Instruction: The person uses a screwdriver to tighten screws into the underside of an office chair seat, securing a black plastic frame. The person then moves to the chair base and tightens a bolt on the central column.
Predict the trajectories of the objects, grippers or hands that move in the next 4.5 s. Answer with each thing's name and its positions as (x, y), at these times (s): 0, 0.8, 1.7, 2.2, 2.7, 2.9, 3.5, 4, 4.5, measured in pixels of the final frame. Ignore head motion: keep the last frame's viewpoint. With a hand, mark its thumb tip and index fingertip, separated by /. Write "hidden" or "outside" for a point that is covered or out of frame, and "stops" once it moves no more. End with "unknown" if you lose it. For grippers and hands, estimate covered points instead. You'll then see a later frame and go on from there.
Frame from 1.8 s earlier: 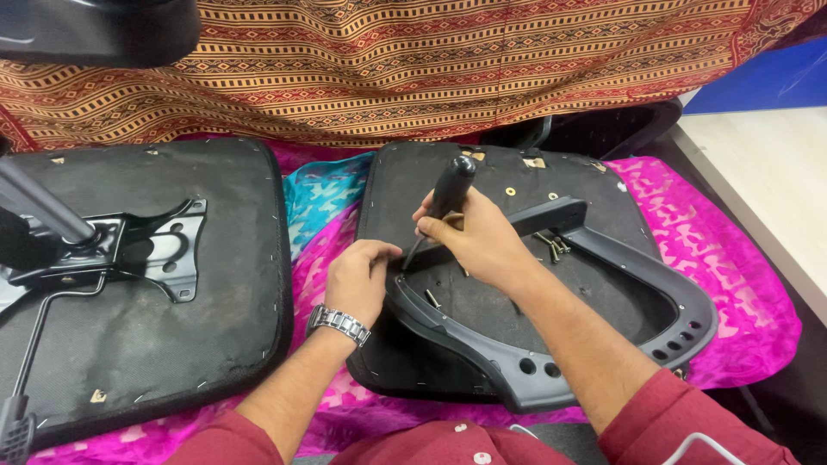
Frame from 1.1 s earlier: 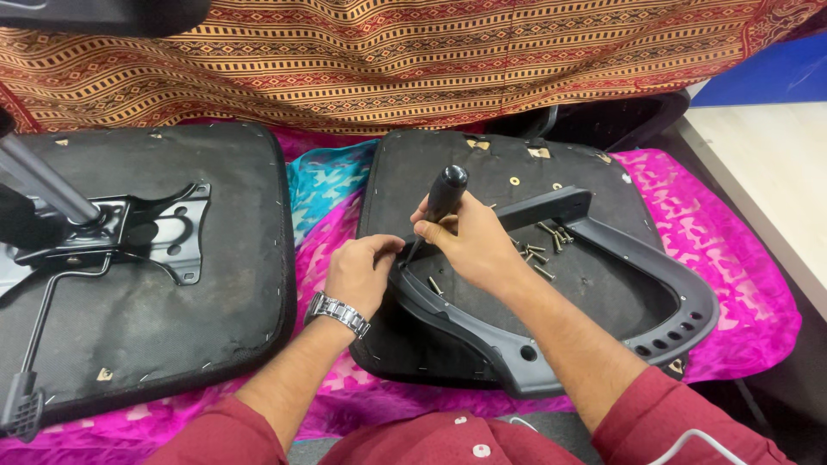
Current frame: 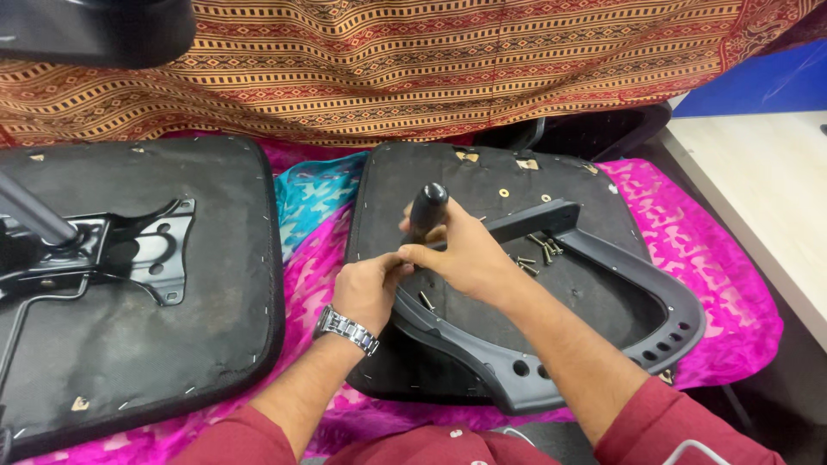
left hand: (407, 266)/(404, 258) (401, 260)/(407, 252) (402, 264)/(403, 259) (403, 263)/(403, 245) (403, 253)/(400, 246) (400, 252)/(403, 240) (400, 257)/(395, 252) stops
right hand: (403, 251)/(411, 216) (407, 243)/(410, 221) (400, 245)/(408, 217) (402, 244)/(422, 231) (395, 247)/(405, 219) (402, 243)/(409, 215) (395, 253)/(398, 223) (400, 249)/(416, 225) (400, 249)/(420, 232)

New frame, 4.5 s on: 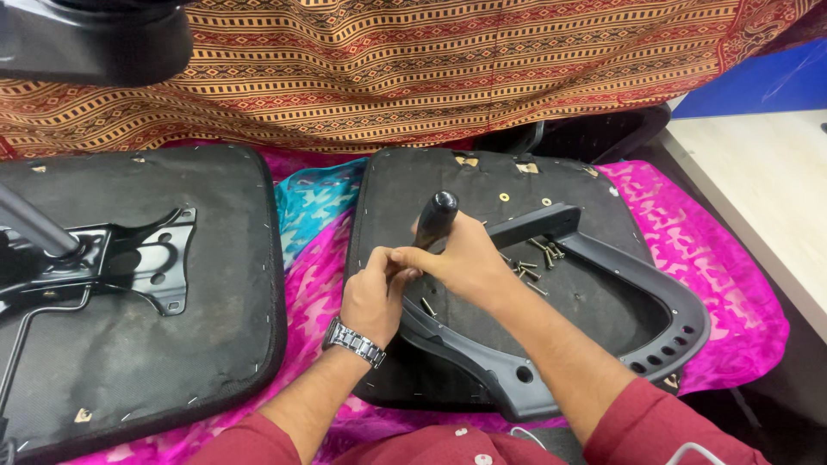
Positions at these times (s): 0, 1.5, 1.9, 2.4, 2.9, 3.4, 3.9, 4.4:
black-handled screwdriver: (432, 227) (407, 226) (397, 220) (412, 237) (408, 229) (422, 227) (556, 211) (543, 283)
black plastic armrest frame: (494, 362) (490, 365) (486, 365) (479, 364) (485, 364) (488, 362) (497, 353) (506, 349)
small silver screw: hidden hidden hidden hidden hidden hidden (397, 280) (412, 269)
left hand: (405, 268)/(398, 259) (403, 266)/(399, 262) (395, 265)/(398, 263) (404, 267)/(399, 263) (401, 265)/(390, 263) (401, 268)/(406, 266) (373, 261)/(392, 250) (417, 251)/(409, 240)
right hand: (400, 257)/(419, 240) (387, 257)/(389, 224) (392, 257)/(387, 225) (385, 253)/(416, 240) (382, 264)/(386, 236) (398, 257)/(418, 242) (533, 231)/(529, 224) (538, 297)/(553, 278)

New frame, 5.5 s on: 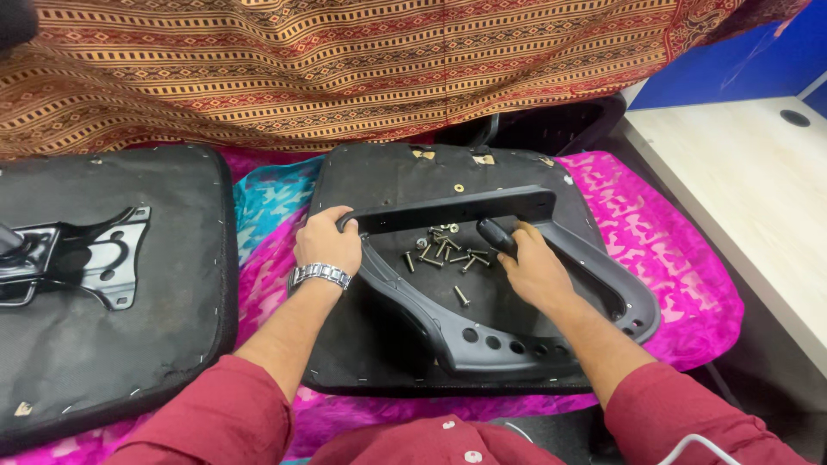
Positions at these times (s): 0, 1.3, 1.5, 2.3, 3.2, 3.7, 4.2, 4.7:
black-handled screwdriver: (503, 242) (490, 216) (425, 224) (250, 283) (177, 315) (169, 321) (168, 321) (156, 249)
black plastic armrest frame: (448, 323) (439, 310) (428, 307) stops
small silver screw: (364, 239) (361, 230) (361, 214) hidden hidden hidden hidden hidden
small silver screw: hidden hidden (413, 240) (221, 306) hidden hidden hidden (152, 348)
left hand: (354, 221)/(348, 211) (348, 241)/(343, 225) (367, 270)/(363, 248) (215, 314)/(219, 293) (127, 341)/(134, 327) (135, 356)/(140, 342) (149, 365)/(151, 341) (143, 364)/(151, 347)
right hand: (500, 254)/(515, 237) (477, 232)/(484, 230) (410, 248)/(421, 242) (228, 307)/(235, 305) (158, 341)/(168, 343) (154, 349)/(163, 352) (151, 353)/(170, 352) (134, 262)/(146, 263)

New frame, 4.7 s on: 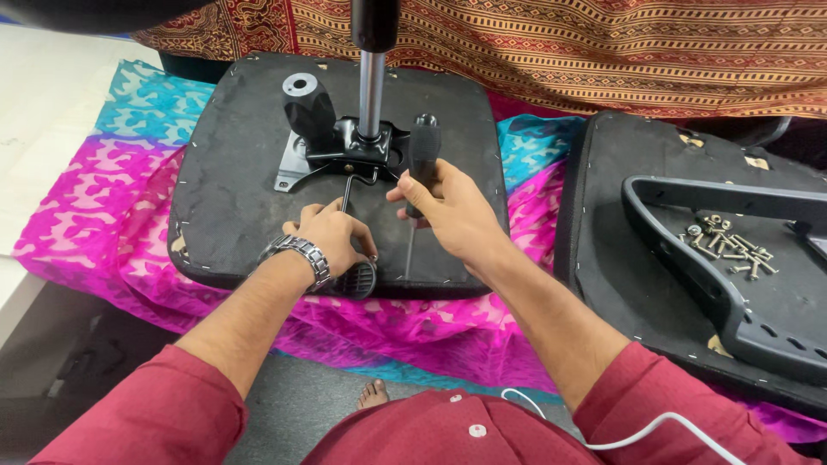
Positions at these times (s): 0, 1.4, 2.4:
black-handled screwdriver: (420, 174) (393, 179) (394, 192)
left hand: (366, 270)/(372, 258) (390, 252)/(388, 247) (382, 253)/(382, 251)
right hand: (405, 181)/(404, 184) (380, 210)/(377, 174) (376, 230)/(390, 196)

